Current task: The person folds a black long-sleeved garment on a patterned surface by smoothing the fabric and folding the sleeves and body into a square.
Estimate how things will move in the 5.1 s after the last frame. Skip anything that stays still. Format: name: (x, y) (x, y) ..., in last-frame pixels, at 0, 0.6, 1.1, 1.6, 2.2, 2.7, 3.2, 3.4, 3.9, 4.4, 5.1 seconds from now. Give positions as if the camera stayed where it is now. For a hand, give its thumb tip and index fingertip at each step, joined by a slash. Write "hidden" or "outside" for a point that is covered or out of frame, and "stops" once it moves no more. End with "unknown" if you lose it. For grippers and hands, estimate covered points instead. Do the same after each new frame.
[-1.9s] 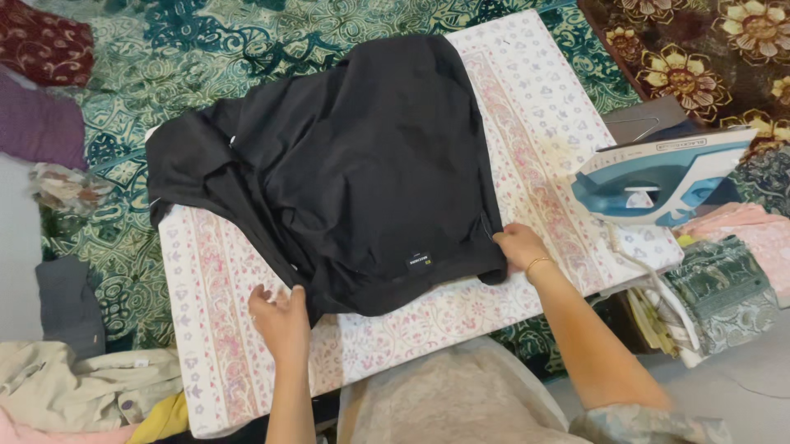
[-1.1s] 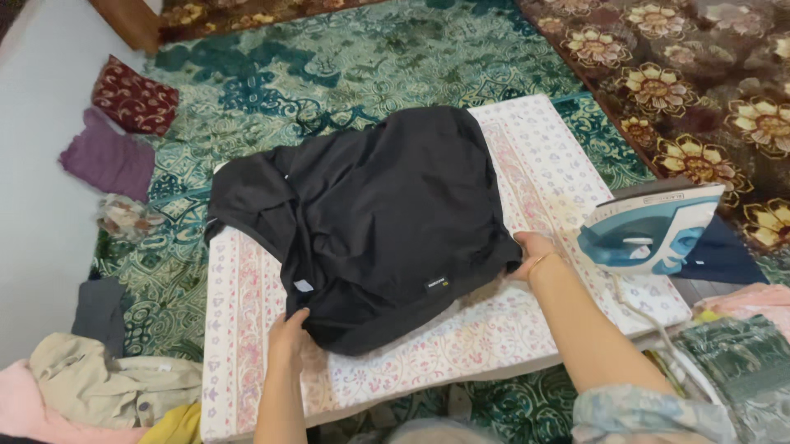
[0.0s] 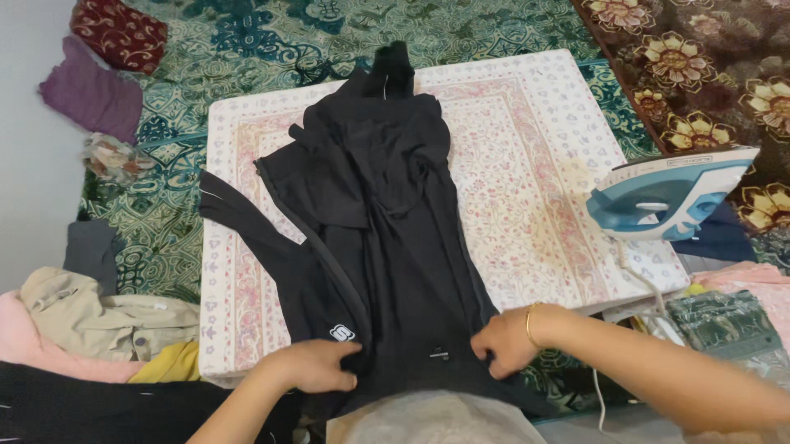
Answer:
black zip-up jacket: (383, 247) (375, 225) (374, 169) (379, 205) (377, 199) (368, 204) (366, 204) (362, 205) (360, 207) (361, 206) (372, 202)
left hand: (354, 381)/(359, 345) (292, 185)/(279, 197) (251, 117)/(229, 96) (349, 168)/(355, 162) (344, 152)/(342, 150) (310, 157)/(301, 159) (311, 145)/(307, 150) (300, 145)/(302, 149) (310, 157)/(311, 149) (297, 151)/(296, 152) (154, 199)/(159, 203)
right hand: (497, 375)/(484, 360) (452, 163)/(448, 167) (476, 84)/(476, 49) (388, 147)/(385, 150) (367, 152)/(366, 141) (355, 168)/(361, 145) stops

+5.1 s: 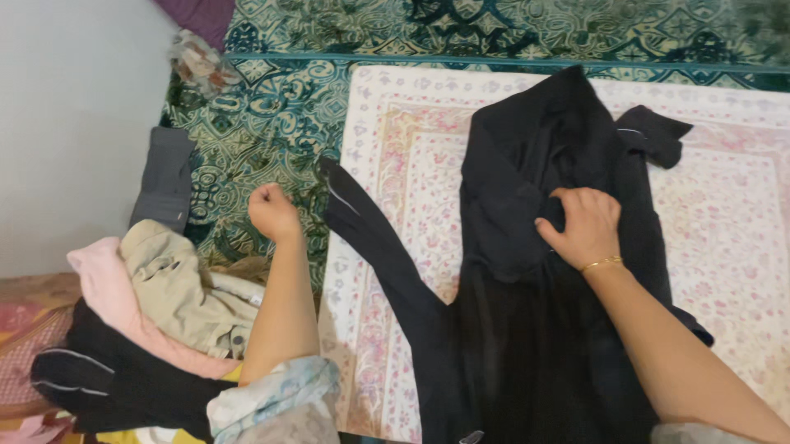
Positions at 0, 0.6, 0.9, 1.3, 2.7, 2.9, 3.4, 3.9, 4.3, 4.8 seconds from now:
black zip-up jacket: (549, 277) (549, 283) (547, 290) (554, 307) (559, 308) (567, 309) (587, 312) (581, 299) (609, 306) (611, 311)
left hand: (275, 188)/(279, 193) (290, 250)/(279, 254) (308, 218)/(306, 209) (548, 241)/(564, 215) (550, 273)/(546, 277) (556, 279)/(550, 284) (572, 231)/(567, 224) (560, 220)/(569, 224) (583, 223)/(591, 227) (597, 230)/(601, 232)
right hand: (542, 223)/(556, 197) (541, 226)/(556, 201) (563, 207)/(563, 195) (605, 210)/(607, 202) (583, 241)/(587, 238) (582, 238)/(586, 235) (602, 224)/(598, 211) (582, 203)/(580, 203) (611, 227)/(597, 231) (603, 242)/(598, 240)

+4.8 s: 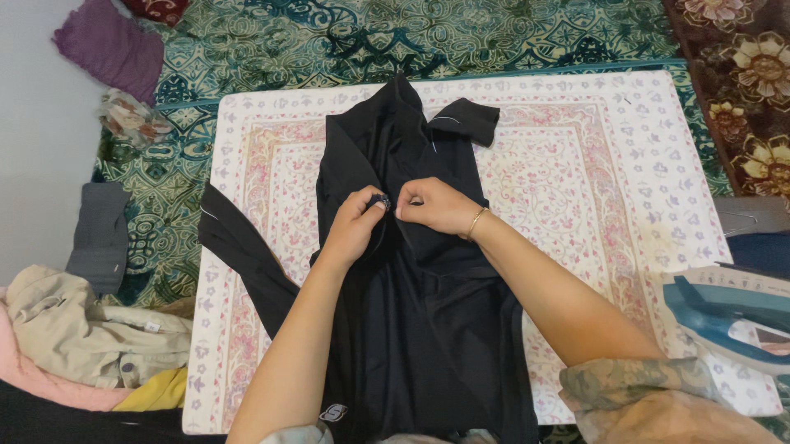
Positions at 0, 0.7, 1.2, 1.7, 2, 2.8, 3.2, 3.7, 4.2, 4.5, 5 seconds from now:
left hand: (383, 202)/(390, 203) (398, 212)/(405, 214) (394, 213)/(399, 218) (393, 226)/(405, 214) (401, 198)/(412, 203) (414, 184)/(409, 190) (417, 181)/(413, 189) (396, 99)/(388, 112) (412, 151)/(376, 162) (422, 184)/(399, 196) (408, 179)/(370, 183)
right hand: (399, 213)/(398, 212) (412, 202)/(412, 202) (399, 198)/(396, 193) (405, 217)/(406, 214) (412, 213)/(415, 212) (408, 210)/(417, 202) (414, 197)/(419, 201) (412, 202)/(420, 205) (415, 217)/(416, 216) (410, 224)/(410, 221) (421, 278)/(427, 279)

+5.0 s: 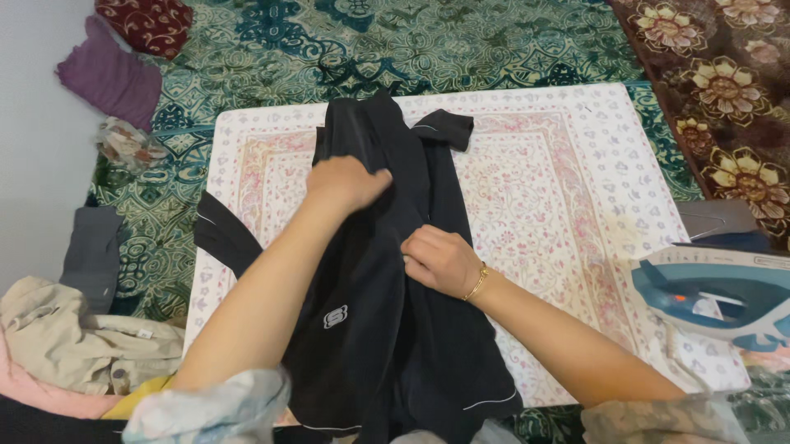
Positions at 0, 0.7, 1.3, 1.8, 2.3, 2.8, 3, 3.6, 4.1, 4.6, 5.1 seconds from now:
black zip-up jacket: (389, 271) (384, 288) (420, 151) (420, 151) (420, 151) (420, 151) (420, 151) (420, 151) (381, 279) (384, 205) (384, 17)
blue and white steam iron: (713, 294) (713, 294) (713, 294) (754, 253) (692, 76) (676, 45) (668, 54) (656, 93) stops
left hand: (387, 169)/(354, 177) (344, 197)/(335, 214) (403, 316)/(394, 310) (559, 291)/(550, 276) (569, 235)/(560, 198) (573, 225)/(564, 188) (577, 224)/(565, 187) (399, 267)/(412, 256) (305, 375)/(289, 373) (164, 224)/(185, 229) outside
right hand: (401, 255)/(406, 257) outside (639, 348)/(667, 349) (729, 300)/(752, 285) (699, 115)/(713, 89) (664, 83)/(675, 83) (654, 96)/(670, 93) (557, 260)/(557, 248) (488, 331)/(493, 323) (578, 173)/(562, 175) outside

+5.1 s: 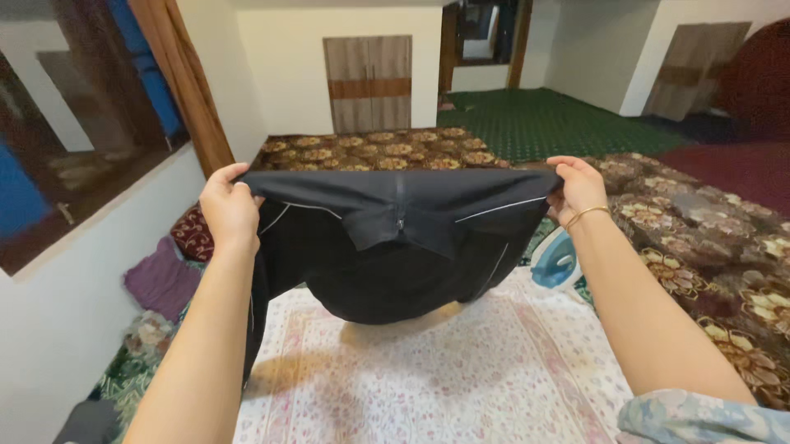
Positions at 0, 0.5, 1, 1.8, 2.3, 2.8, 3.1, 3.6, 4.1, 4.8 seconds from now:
black zip-up jacket: (395, 241) (398, 268) (409, 335) (469, 322) (404, 378) (402, 365) (407, 365) (419, 385) (412, 388) (416, 393)
left hand: (243, 183)/(246, 163) (230, 132)/(227, 129) (287, 241)/(283, 255) (378, 326)/(388, 327) outside outside (301, 421)/(297, 415) outside outside outside
right hand: (556, 169)/(552, 161) (583, 121)/(579, 112) (574, 230)/(567, 222) (480, 144)/(483, 147) (402, 312)/(397, 311) (547, 428)/(550, 434) (546, 443)/(553, 438) outside outside outside

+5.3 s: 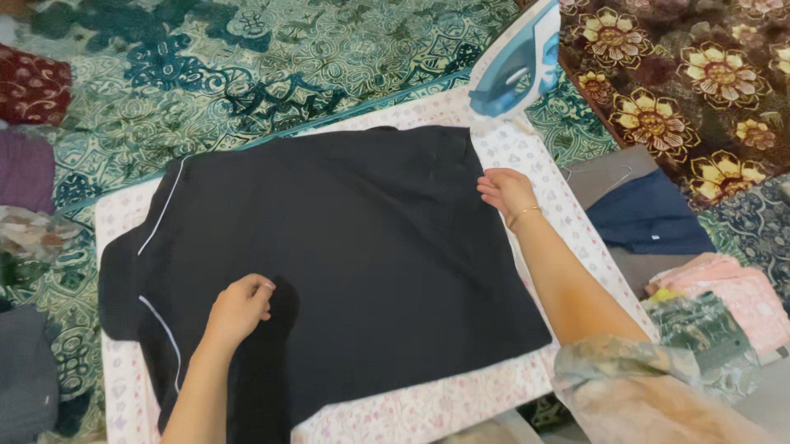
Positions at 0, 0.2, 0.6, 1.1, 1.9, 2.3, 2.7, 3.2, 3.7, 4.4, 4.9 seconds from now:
black zip-up jacket: (333, 271) (329, 261) (348, 204) (332, 202) (332, 210) (330, 231) (331, 249) (339, 270) (332, 273) (321, 258) (322, 254)
left hand: (267, 288)/(275, 289) (283, 220)/(289, 219) (296, 134)/(308, 118) (247, 122)/(249, 127) (405, 220)/(396, 189) (413, 277)/(404, 244) (409, 328)/(402, 292) (300, 386)/(295, 370) (176, 439)/outside (96, 293)/(109, 304) (163, 270)/(140, 252)
right hand: (492, 177)/(485, 172) (471, 152)/(470, 150) (476, 95)/(472, 95) (468, 107)/(471, 105) (479, 155)/(489, 146) (517, 257)/(526, 249) (548, 308)/(551, 307) (541, 307)/(560, 300) (532, 306)/(536, 311) (460, 229)/(466, 202) (459, 213)/(461, 188)

